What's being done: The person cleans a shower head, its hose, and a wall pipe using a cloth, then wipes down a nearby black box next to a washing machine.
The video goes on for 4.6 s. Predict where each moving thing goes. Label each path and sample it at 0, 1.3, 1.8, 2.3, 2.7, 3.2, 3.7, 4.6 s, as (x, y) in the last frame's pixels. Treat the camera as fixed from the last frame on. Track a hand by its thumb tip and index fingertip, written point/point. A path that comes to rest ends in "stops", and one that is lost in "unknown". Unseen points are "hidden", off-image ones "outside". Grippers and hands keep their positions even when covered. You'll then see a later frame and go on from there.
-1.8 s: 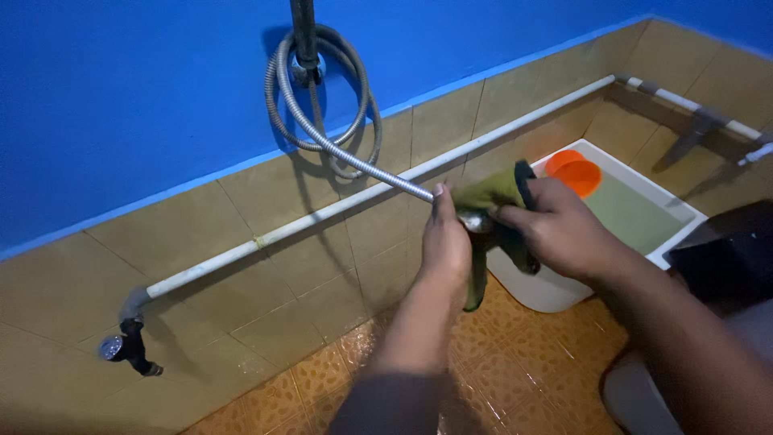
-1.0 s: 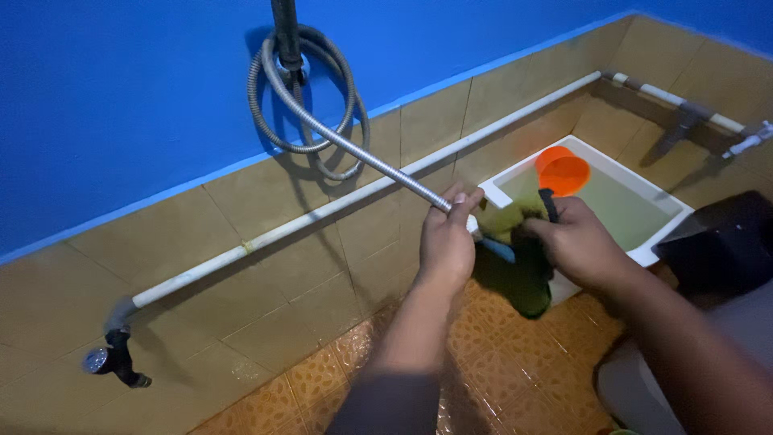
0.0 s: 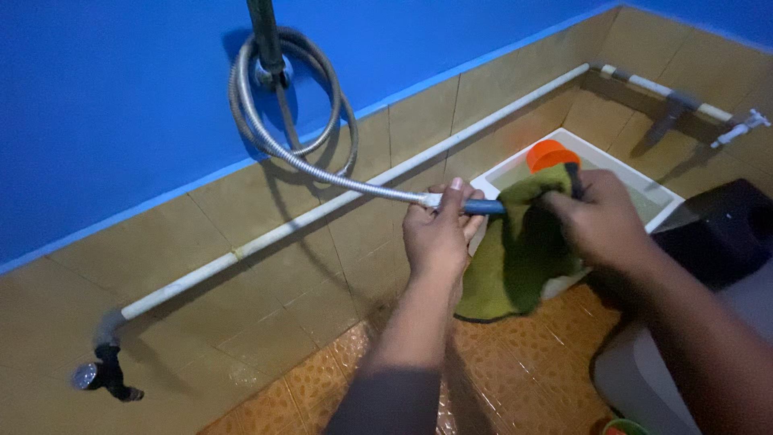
green and grey cloth: (522, 248) (508, 196) (484, 240) (455, 249) (398, 180) (409, 245) (408, 253) (368, 222)
metal shower hose with blue nozzle: (302, 163) (301, 159) (310, 145) (310, 139) (302, 143) (306, 145) (290, 145) (292, 143)
left hand: (456, 181)/(452, 186) (459, 199)/(448, 185) (419, 188)/(427, 193) (408, 186)/(413, 191) (400, 199)/(372, 171) (361, 198)/(365, 186) (333, 203)/(317, 182) (320, 196)/(337, 198)
right hand: (545, 201)/(538, 205) (526, 157)/(510, 172) (479, 195)/(472, 225) (448, 202)/(459, 239) (407, 149)/(400, 183) (389, 196)/(394, 234) (393, 228)/(403, 263) (376, 211)/(389, 232)

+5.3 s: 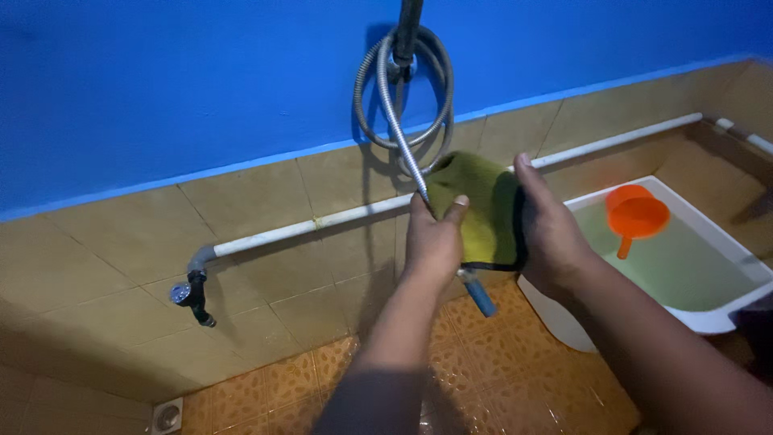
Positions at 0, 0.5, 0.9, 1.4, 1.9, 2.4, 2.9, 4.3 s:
green and grey cloth: (479, 211) (469, 196) (456, 201) (440, 200) (437, 202) (438, 201) (440, 202) (426, 190)
left hand: (473, 195)/(438, 184) (495, 240)/(403, 163) (462, 208)/(443, 179) (393, 191)/(423, 171) (410, 194)/(422, 185) (404, 195)/(416, 197) (409, 225)/(427, 205) (420, 191)/(405, 184)
right hand: (523, 155)/(468, 169) (487, 219)/(460, 197) (465, 190)/(458, 226) (461, 212)/(428, 176) (452, 230)/(470, 193) (456, 238)/(474, 171) (475, 235)/(474, 202) (469, 260)/(467, 237)

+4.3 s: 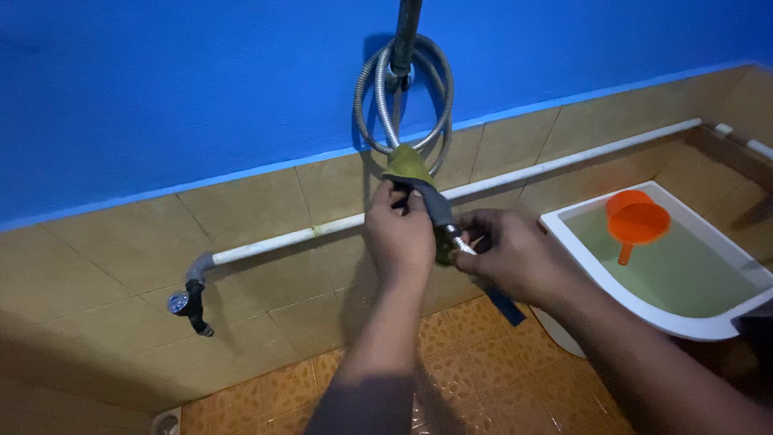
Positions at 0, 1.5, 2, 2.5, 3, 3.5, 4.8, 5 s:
green and grey cloth: (423, 196) (453, 210) (422, 171) (419, 163) (435, 179) (452, 218) (410, 159) (435, 198)
left hand: (416, 197)/(402, 190) (446, 187)/(441, 204) (425, 153)/(422, 165) (419, 159)/(408, 152) (419, 148)/(411, 163) (449, 197)/(439, 210) (415, 146)/(412, 157) (437, 181)/(423, 199)
right hand: (466, 265)/(465, 243) (466, 239)/(471, 191) (462, 225)/(474, 175) (452, 240)/(460, 176) (467, 242)/(476, 185) (467, 241)/(474, 179) (445, 234)/(457, 180) (446, 238)/(455, 184)

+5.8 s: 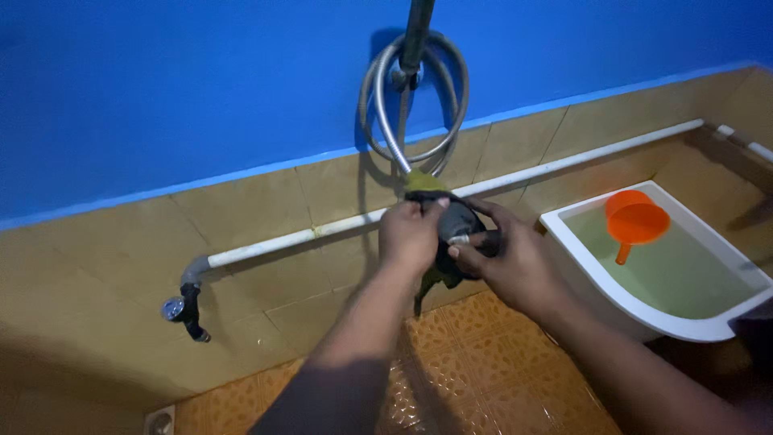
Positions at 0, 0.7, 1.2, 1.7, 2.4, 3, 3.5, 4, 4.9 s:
green and grey cloth: (447, 224) (451, 229) (488, 238) (475, 225) (464, 210) (453, 225) (445, 258) (445, 264) (447, 285)
metal shower hose with blue nozzle: (386, 128) (397, 128) (402, 138) (400, 140) (401, 138) (398, 137) (395, 143) (397, 144) (379, 157)
left hand: (445, 202)/(441, 213) (429, 187)/(433, 192) (453, 200)/(422, 204) (428, 182)/(447, 199) (427, 197)/(433, 196) (424, 209)/(420, 203) (414, 212)/(417, 208) (414, 222)/(427, 221) (415, 227)/(406, 221)
right hand: (453, 251)/(469, 204) (452, 222)/(456, 206) (532, 184)/(515, 208) (466, 212)/(465, 216) (487, 191)/(461, 184) (463, 190)/(438, 208) (454, 216)/(449, 231) (448, 233)/(434, 256) (458, 241)/(440, 268)

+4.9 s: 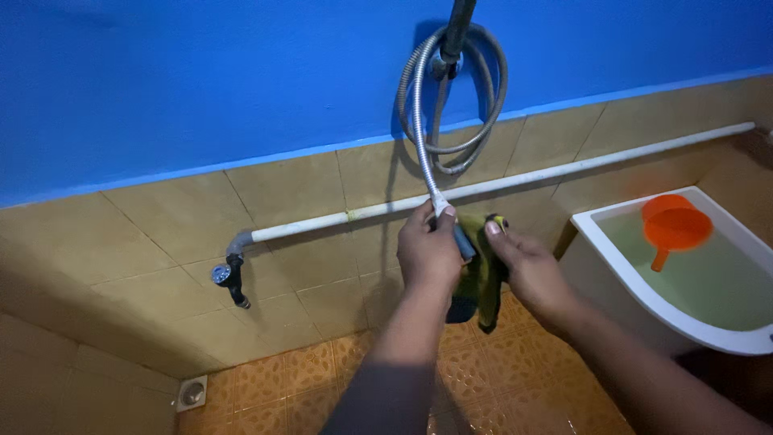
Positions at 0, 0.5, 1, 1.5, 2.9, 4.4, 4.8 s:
green and grey cloth: (478, 268) (492, 261) (492, 257) (510, 257) (497, 256) (508, 223) (540, 213)
metal shower hose with blue nozzle: (420, 139) (412, 140) (423, 134) (415, 139) (435, 125) (418, 100) (418, 100)
left hand: (451, 209)/(442, 204) (444, 195)/(447, 194) (469, 200)/(461, 191) (463, 181)/(460, 183) (462, 191)/(461, 186) (425, 178)/(382, 176) (496, 184)/(494, 199)
right hand: (492, 226)/(471, 252) (521, 231)/(497, 249) (522, 229)/(498, 244) (555, 226)/(527, 238) (521, 207)/(494, 231) (568, 187)/(534, 197) (618, 179)/(576, 178)

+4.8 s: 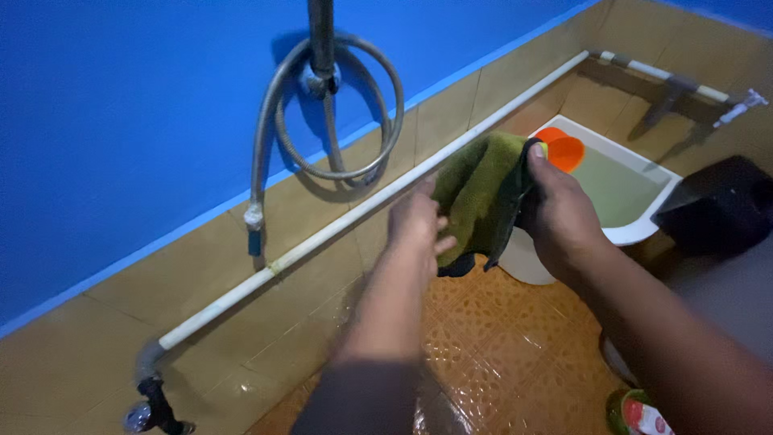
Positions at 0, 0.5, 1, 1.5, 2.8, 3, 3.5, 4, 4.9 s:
green and grey cloth: (481, 199) (565, 146) (590, 154) (568, 126) (496, 91) (503, 93) (484, 99) (459, 125) (478, 123)
left hand: (426, 183)/(427, 195) (518, 151)/(541, 190) (552, 138)/(563, 140) (529, 127)/(534, 116) (467, 84)/(477, 79) (470, 88)/(476, 81) (452, 94)/(463, 83) (434, 112)/(441, 110) (461, 85)/(446, 73)
right hand: (539, 146)/(499, 155) (635, 103)/(574, 112) (672, 107)/(628, 115) (641, 83)/(607, 92) (543, 54)/(521, 70) (546, 57)/(524, 73) (517, 66)/(499, 87) (491, 99)/(471, 109) (470, 110)/(471, 120)

